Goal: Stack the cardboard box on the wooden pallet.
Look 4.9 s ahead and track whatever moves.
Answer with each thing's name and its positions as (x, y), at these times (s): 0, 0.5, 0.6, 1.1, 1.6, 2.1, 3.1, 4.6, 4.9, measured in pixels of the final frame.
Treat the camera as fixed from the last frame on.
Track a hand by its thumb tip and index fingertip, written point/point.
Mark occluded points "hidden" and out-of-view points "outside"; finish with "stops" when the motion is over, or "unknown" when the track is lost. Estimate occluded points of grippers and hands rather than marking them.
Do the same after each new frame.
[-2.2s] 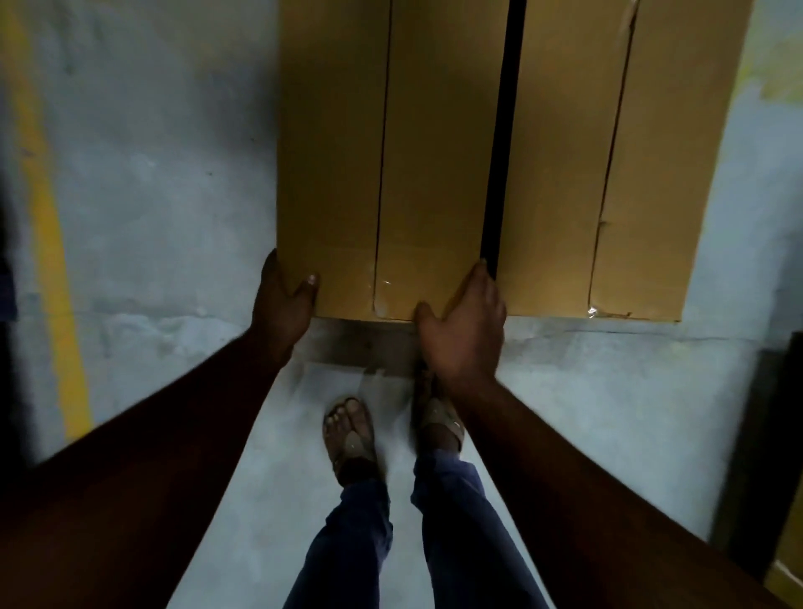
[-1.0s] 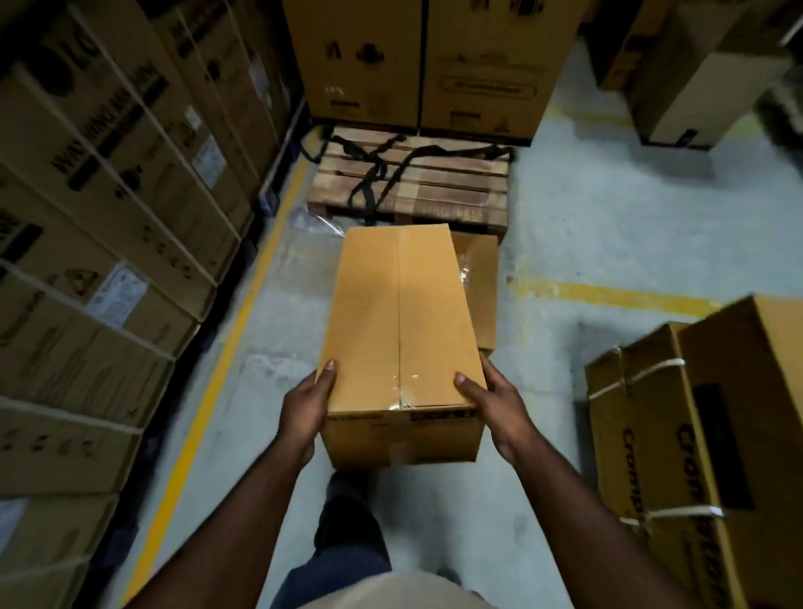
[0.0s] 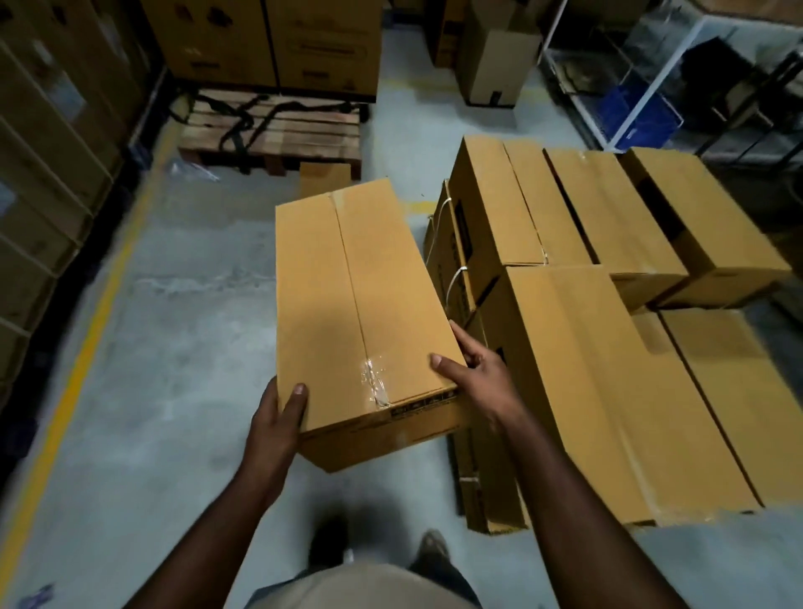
taped brown cardboard box: (361, 316) (442, 316) (470, 312) (648, 309) (683, 363) (614, 391) (603, 364) (652, 332) (652, 332)
left hand: (299, 383)/(293, 370) (529, 509)/(499, 471) (578, 509)/(545, 471) outside outside (802, 551)/(705, 490) (719, 523)/(708, 475) (383, 563)/(375, 542) (302, 433)/(299, 420)
right hand: (432, 363)/(447, 321) (695, 474)/(687, 414) (749, 479)/(738, 420) outside outside outside outside (450, 488)/(436, 481) (373, 379)/(362, 373)

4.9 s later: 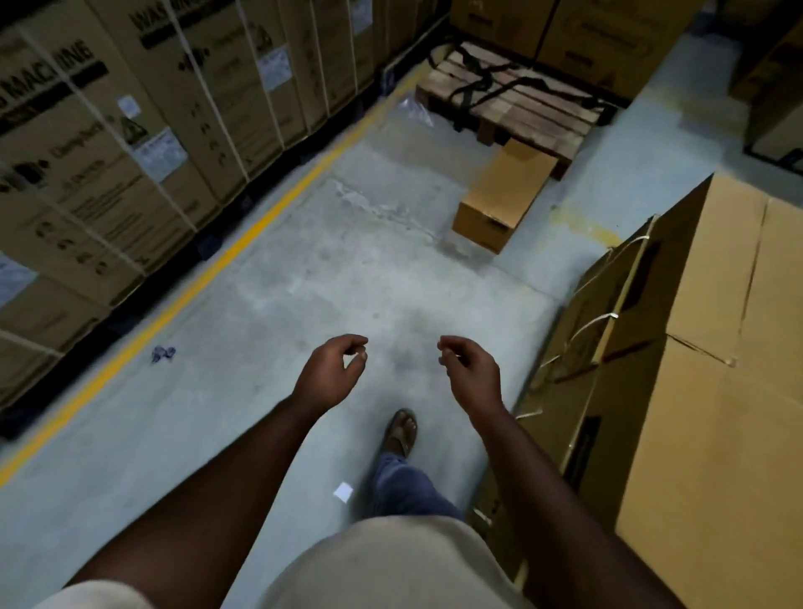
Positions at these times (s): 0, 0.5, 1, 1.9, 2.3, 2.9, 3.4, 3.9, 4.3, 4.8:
taped brown cardboard box: (506, 195) (506, 195) (506, 195) (513, 181) (508, 167) (512, 167) (627, 215) outside outside outside
left hand: (361, 358)/(365, 346) (421, 184)/(421, 181) (466, 141)/(465, 142) (486, 182)/(479, 184) (490, 125)/(480, 125) (450, 99)/(449, 87) (522, 177)/(528, 144) outside outside outside
right hand: (447, 355)/(440, 343) (482, 178)/(477, 171) (500, 139)/(499, 141) (513, 204)/(523, 208) (542, 152)/(544, 156) (547, 125)/(565, 154) (747, 313)/(794, 324) outside outside unknown

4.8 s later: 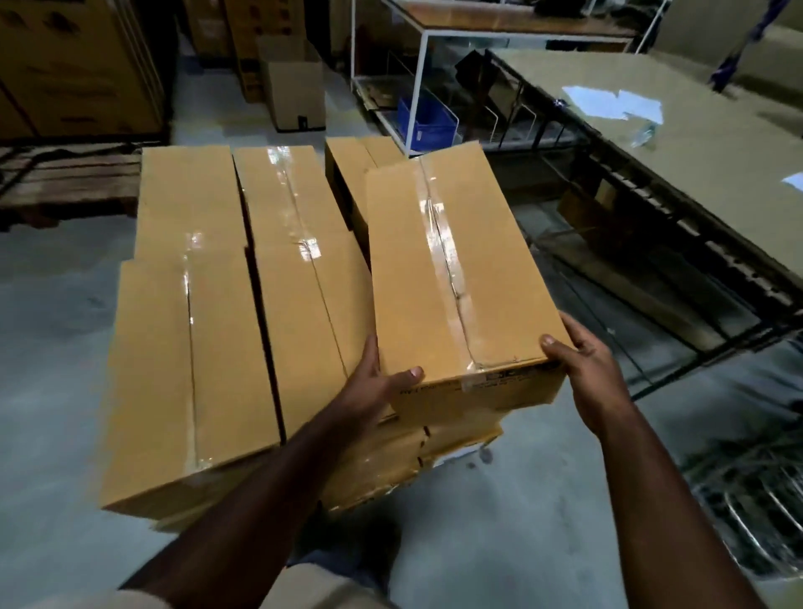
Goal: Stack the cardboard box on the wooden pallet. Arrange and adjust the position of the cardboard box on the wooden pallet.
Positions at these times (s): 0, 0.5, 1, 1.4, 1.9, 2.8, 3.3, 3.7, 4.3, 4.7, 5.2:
taped brown cardboard box: (458, 276) (493, 293) (438, 317) (427, 329) (416, 317) (442, 272) (442, 272) (442, 272) (442, 272) (442, 272) hidden
left hand: (427, 374)/(387, 328) (491, 362)/(441, 327) (484, 382)/(443, 356) (479, 392)/(434, 385) (463, 409)/(430, 373) outside outside outside outside outside (91, 317)/(93, 321)
right hand: (542, 342)/(550, 313) (587, 337)/(589, 324) (546, 354)/(542, 332) (522, 385)/(533, 354) (519, 379)/(524, 351) (194, 549)/(177, 537) outside outside outside outside (87, 349)/(95, 346)

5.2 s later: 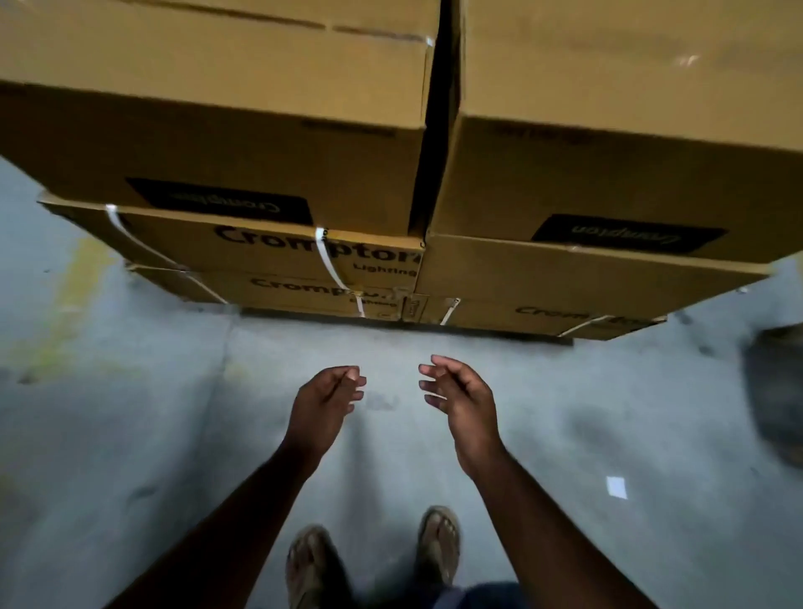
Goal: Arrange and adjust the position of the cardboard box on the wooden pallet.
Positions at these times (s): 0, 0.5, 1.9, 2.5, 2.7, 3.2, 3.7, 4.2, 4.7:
left hand: (352, 376)/(359, 375) (372, 319)/(362, 322) (388, 328)/(387, 318) (411, 256)/(409, 229) (409, 253)/(409, 229) (410, 243)/(407, 220) (412, 247)/(411, 224) (308, 273)/(311, 255) (371, 196)/(368, 135)
right hand: (440, 374)/(433, 364) (441, 321)/(436, 324) (408, 319)/(410, 324) (451, 260)/(456, 231) (447, 256)/(452, 230) (445, 248)/(456, 225) (442, 260)/(455, 229) (378, 295)/(377, 264) (415, 212)/(421, 167)

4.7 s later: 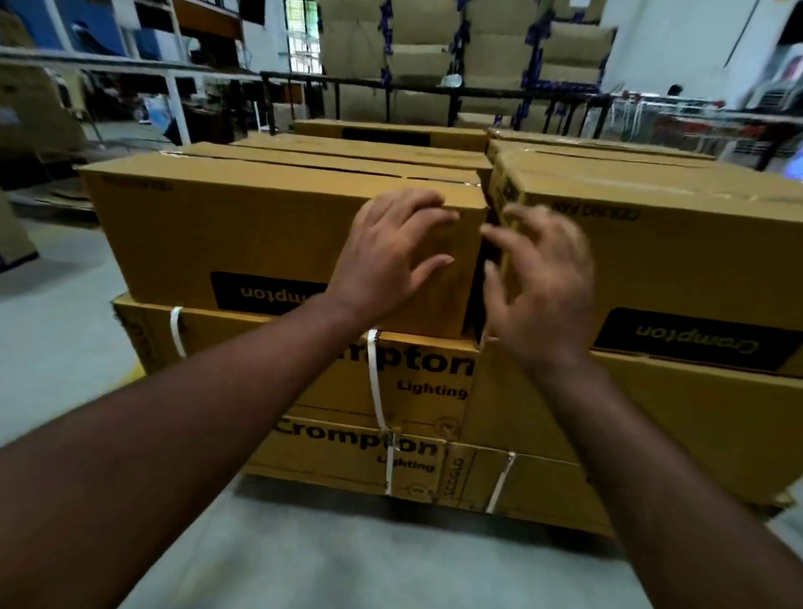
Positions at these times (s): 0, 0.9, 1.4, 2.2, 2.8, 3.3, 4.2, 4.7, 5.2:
brown Crompton box with black logo: (289, 239) (289, 239) (295, 244) (317, 247) (325, 247) (329, 247) (339, 212) stops
left hand: (445, 260)/(447, 208) (498, 207)/(494, 201) (341, 195)/(313, 187) (161, 186)/(87, 197) (193, 191)/(116, 194) (325, 243)/(318, 172) (343, 187)/(344, 152) outside unknown
right hand: (491, 263)/(497, 219) (545, 265)/(580, 188) (519, 260)/(572, 184) (405, 256)/(445, 190) (399, 262)/(433, 189) (420, 266)/(436, 188) (390, 218)/(403, 157) outside outside

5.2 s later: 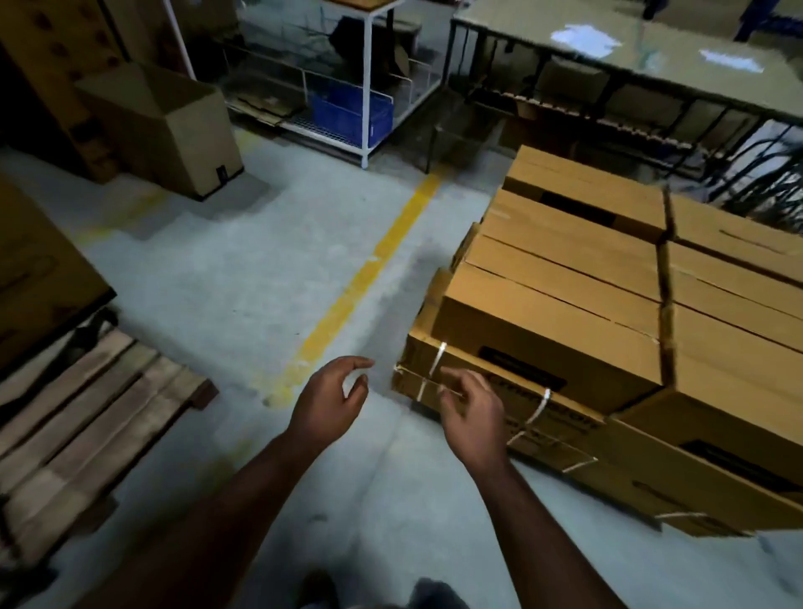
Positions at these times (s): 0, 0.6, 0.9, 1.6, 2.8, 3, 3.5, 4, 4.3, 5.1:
strapped Crompton Lighting carton: (514, 439) (514, 439) (514, 439) (514, 439) (514, 439) (426, 395) (428, 401) (430, 402) stops
left hand: (364, 379)/(372, 366) (364, 258)/(373, 250) (385, 205)/(393, 200) (402, 183)/(410, 188) (406, 302)/(418, 304) (414, 319)/(419, 320) (424, 322)/(426, 323) (426, 323)/(425, 319) stops
right hand: (442, 388)/(441, 372) (411, 281)/(413, 271) (412, 233)/(416, 227) (404, 206)/(410, 209) (404, 325)/(403, 338) (406, 330)/(402, 362) (410, 342)/(400, 368) (412, 338)/(400, 372) (412, 334)/(407, 366) (418, 315)/(421, 341)

